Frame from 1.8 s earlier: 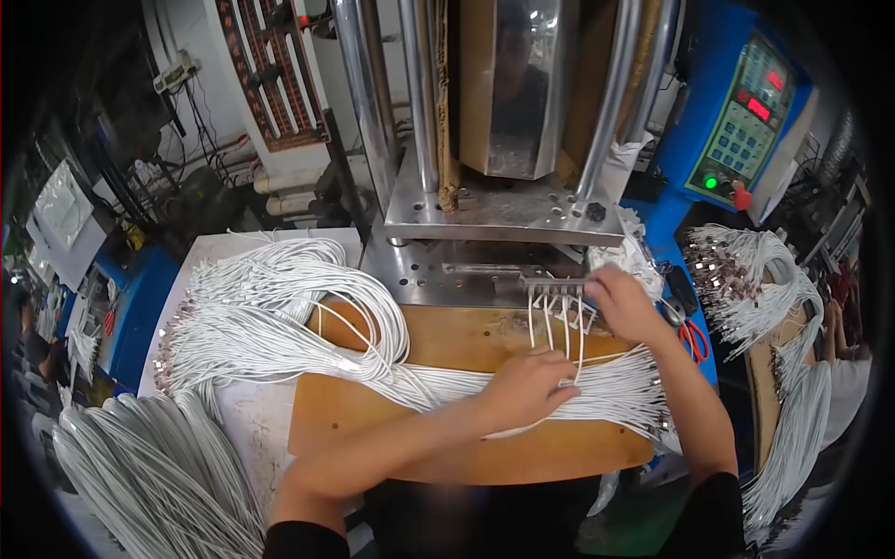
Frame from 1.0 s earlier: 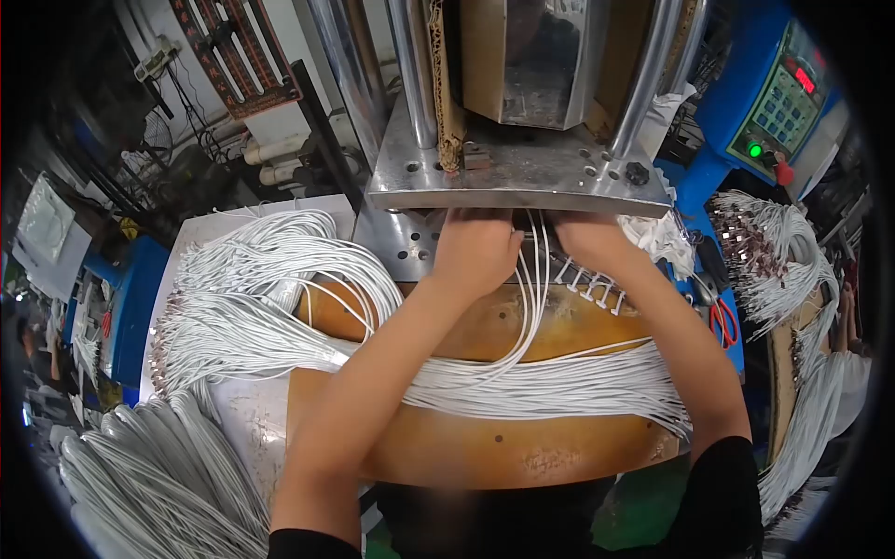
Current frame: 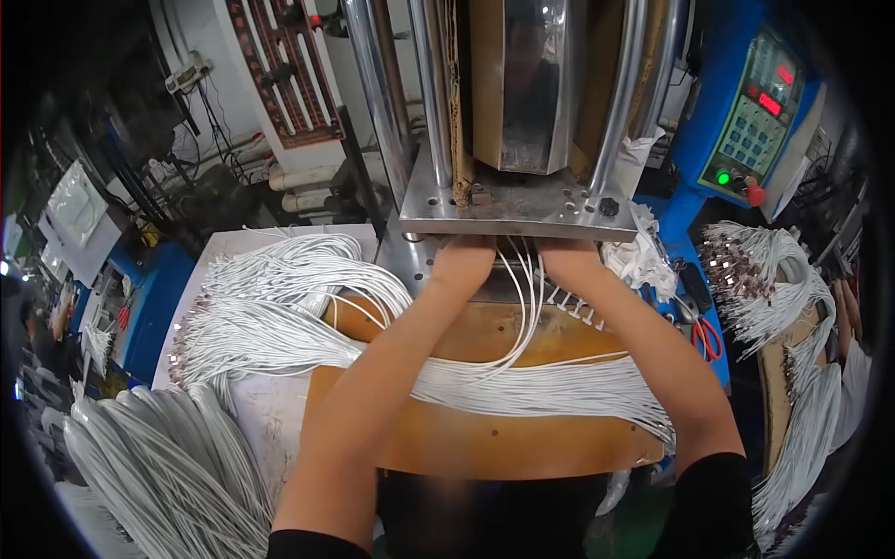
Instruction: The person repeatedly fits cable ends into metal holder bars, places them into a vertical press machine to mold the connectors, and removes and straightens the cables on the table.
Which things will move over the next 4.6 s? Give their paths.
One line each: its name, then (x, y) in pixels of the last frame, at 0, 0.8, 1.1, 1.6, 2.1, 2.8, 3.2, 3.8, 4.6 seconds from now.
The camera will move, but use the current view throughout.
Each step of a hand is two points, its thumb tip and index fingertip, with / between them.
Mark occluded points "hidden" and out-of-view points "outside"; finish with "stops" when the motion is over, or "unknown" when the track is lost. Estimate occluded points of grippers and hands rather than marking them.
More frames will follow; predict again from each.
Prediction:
small bunch of white cables: hidden hidden hidden hidden hidden hidden (545, 363) (526, 459) (523, 450)
left hand: (486, 245)/(489, 221) (399, 456)/(410, 457) (399, 454)/(409, 454) (566, 460)/(573, 422) (494, 401)/(487, 373) (507, 385)/(506, 376) (508, 376)/(503, 373) (596, 363)/(597, 379) (586, 357)/(587, 361)
right hand: (542, 244)/(536, 224) (609, 460)/(607, 415) (604, 460)/(608, 416) (586, 332)/(598, 297) (739, 402)/(737, 398) (643, 373)/(641, 362) (616, 388)/(613, 371) (613, 374)/(603, 353) (601, 326)/(587, 329)

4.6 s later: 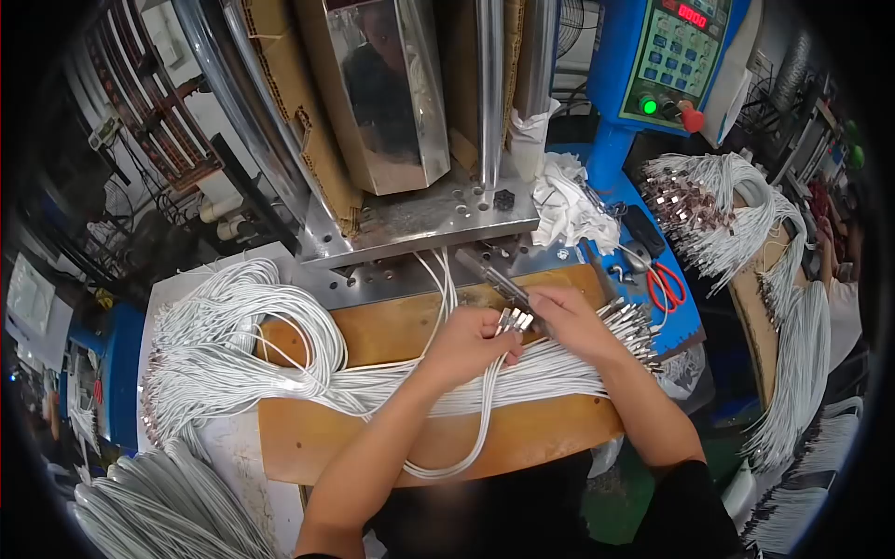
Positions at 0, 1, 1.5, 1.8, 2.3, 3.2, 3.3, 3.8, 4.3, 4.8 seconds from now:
metal holder bar: hidden hidden hidden hidden hidden hidden hidden (464, 253) (485, 258) (492, 259)
metal holder bar: (503, 285) (511, 285) (501, 304) (507, 291) (505, 300) (534, 321) (534, 321) (534, 321) (534, 321) (496, 265)
white plastic molding runner: hidden hidden hidden hidden hidden hidden hidden (461, 268) (498, 275) (500, 279)
small bunch of white cables: (445, 310) (445, 310) (445, 310) (445, 310) (445, 310) (455, 326) (459, 323) (465, 385) hidden hidden
small bunch of white cables: (475, 447) (478, 443) (483, 450) (486, 445) (487, 447) (492, 442) (492, 442) (492, 442) (492, 442) (489, 402)
left hand: (520, 339)/(522, 342) (496, 311)/(497, 327) (501, 324)/(503, 343) (486, 314)/(493, 326) (488, 319)/(491, 329) (440, 259)/(452, 260) (439, 256)/(452, 259) (479, 365)/(494, 376) (384, 356)/(380, 348) (524, 364)/(514, 351)
right hand: (533, 300)/(519, 305) (528, 313)/(520, 303) (524, 330)/(517, 312) (529, 324)/(524, 309) (528, 336)/(524, 318) (469, 197)/(466, 184) (467, 193)/(467, 178) (476, 255)/(493, 254) (522, 280)/(540, 276) (529, 260)/(530, 253)

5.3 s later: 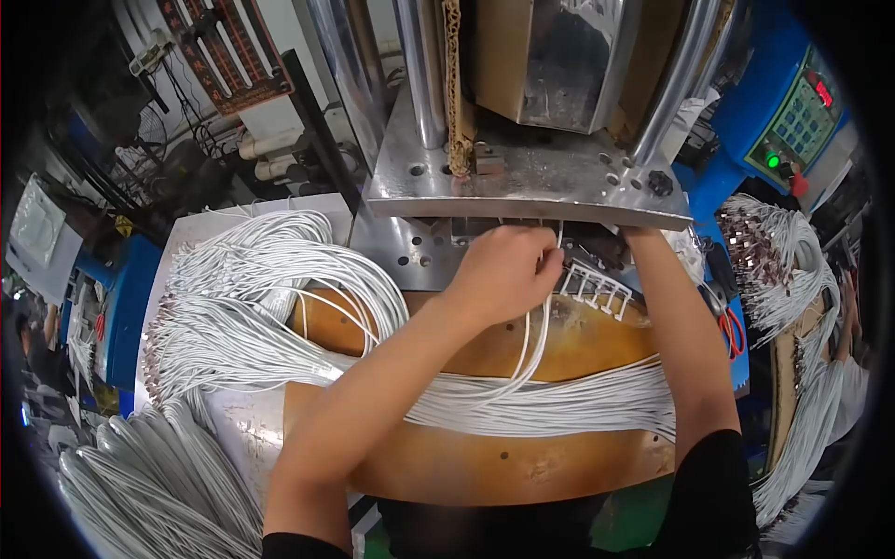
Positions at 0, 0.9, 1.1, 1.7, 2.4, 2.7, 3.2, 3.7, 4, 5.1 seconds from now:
white plastic molding runner: (596, 291) (596, 291) (596, 291) (596, 291) (596, 291) (596, 291) (710, 340) hidden hidden hidden
small bunch of white cables: (531, 356) (535, 354) (533, 354) (555, 369) stops
small bunch of white cables: hidden hidden hidden hidden hidden hidden hidden hidden (581, 372) (550, 508)
left hand: (553, 262)/(542, 259) (499, 219)/(502, 195) (488, 222)/(490, 199) (442, 491)/(426, 454) (395, 484)/(379, 448) (479, 534)/(461, 480) (548, 442)/(519, 393) (515, 406)/(512, 394) (494, 409)/(490, 406) (636, 456)/(629, 465)
right hand: (591, 183)/(590, 170) (541, 211)/(537, 192) (553, 222)/(549, 202) (609, 474)/(616, 423) (625, 477)/(633, 434) (612, 495)/(633, 437) (743, 362)/(740, 362) (619, 417)/(625, 387) (688, 364)/(684, 350) (659, 376)/(656, 352)

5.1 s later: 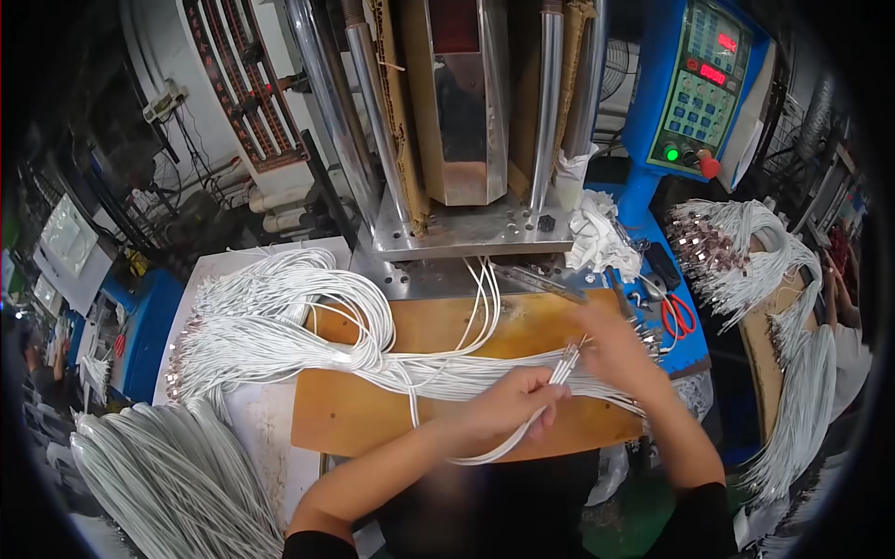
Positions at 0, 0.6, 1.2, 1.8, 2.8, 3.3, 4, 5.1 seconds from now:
metal holder bar: (538, 282) (536, 292) (519, 298) (520, 301) (522, 312) (526, 305) (550, 310) (549, 330)
small bunch of white cables: (484, 327) (484, 327) (484, 327) (484, 327) (484, 327) (484, 327) (484, 327) (481, 370)
small bunch of white cables: (501, 447) (491, 426) (501, 424) (504, 424) stops
left hand: (565, 397)/(566, 411) (535, 319)/(541, 328) (542, 334)/(541, 345) (535, 337)/(533, 344) (525, 331)/(525, 338) (514, 324)/(513, 332) (504, 321)/(506, 312) (502, 350)/(505, 361)
right hand: (580, 338)/(571, 317) (558, 310)/(550, 304) (547, 315)/(541, 321) (546, 318)/(537, 309) (543, 334)/(541, 322) (547, 329)/(545, 320) (567, 328)/(571, 321) (518, 268)/(531, 269)

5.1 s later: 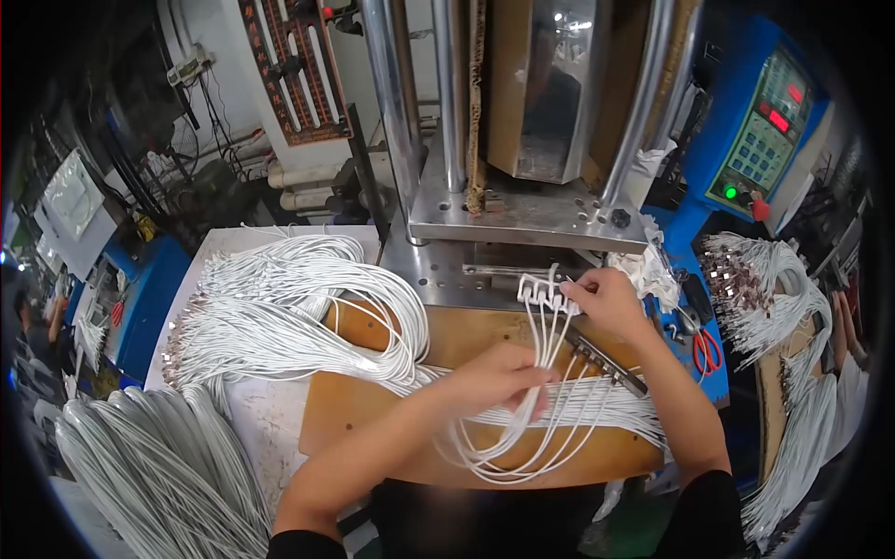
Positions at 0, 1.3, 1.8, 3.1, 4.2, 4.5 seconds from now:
metal holder bar: (554, 282) (586, 302) stops
white plastic molding runner: (548, 293) (579, 312) (579, 312) (579, 312) (668, 345) hidden
small bunch of white cables: (554, 453) (540, 358) (535, 353) (542, 352) stops
left hand: (555, 379)/(554, 390) (555, 288)/(546, 285) (518, 267)/(516, 240) (401, 464)/(413, 471) (553, 422)/(543, 384) (527, 413)/(525, 388)
right hand: (569, 288)/(580, 289) (581, 230)/(582, 220) (549, 252)/(551, 239) (611, 461)/(616, 423) (685, 353)/(685, 357) (711, 417)/(715, 412)

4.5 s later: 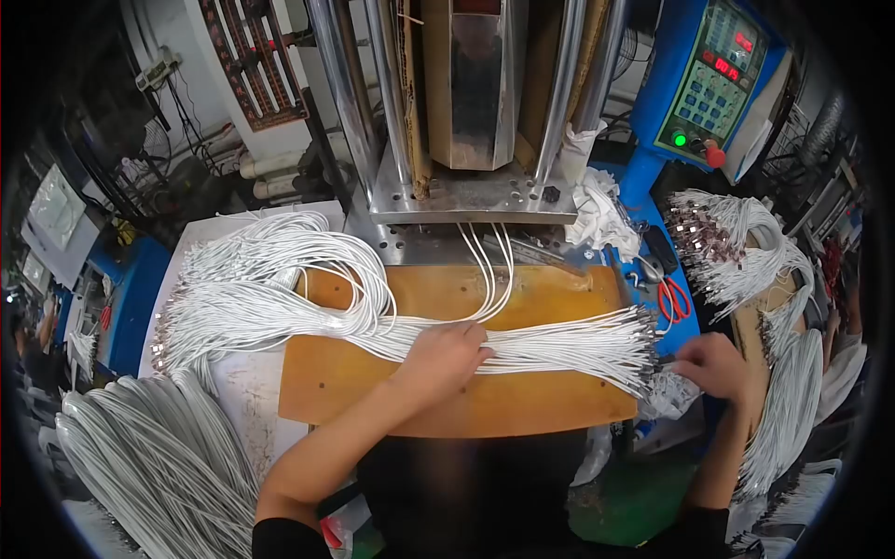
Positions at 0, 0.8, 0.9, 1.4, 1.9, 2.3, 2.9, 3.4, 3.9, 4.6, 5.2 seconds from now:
small bunch of white cables: hidden (508, 333) (504, 333) (473, 452) (454, 367) (471, 353) (452, 364) (463, 366) (462, 366) (488, 428) (501, 409)
left hand: (486, 360)/(482, 336) (481, 337)/(474, 334) (474, 339)/(469, 338) (556, 403)/(559, 408) (253, 435)/(287, 237) (454, 472)/(363, 162) (392, 498)/(334, 176) (463, 491)/(395, 174) (439, 482)/(404, 186) (560, 315)/(561, 332) (538, 299)/(537, 309)
right hand: (678, 360)/(684, 356) (546, 353)/(548, 329) (539, 348)/(541, 329) (561, 364)/(551, 347) (767, 381)/(789, 264) (763, 366)/(771, 251) (766, 361)/(766, 248) (762, 360)/(754, 245) (754, 334)/(731, 225) (574, 265)/(568, 248) (552, 281)/(541, 279)

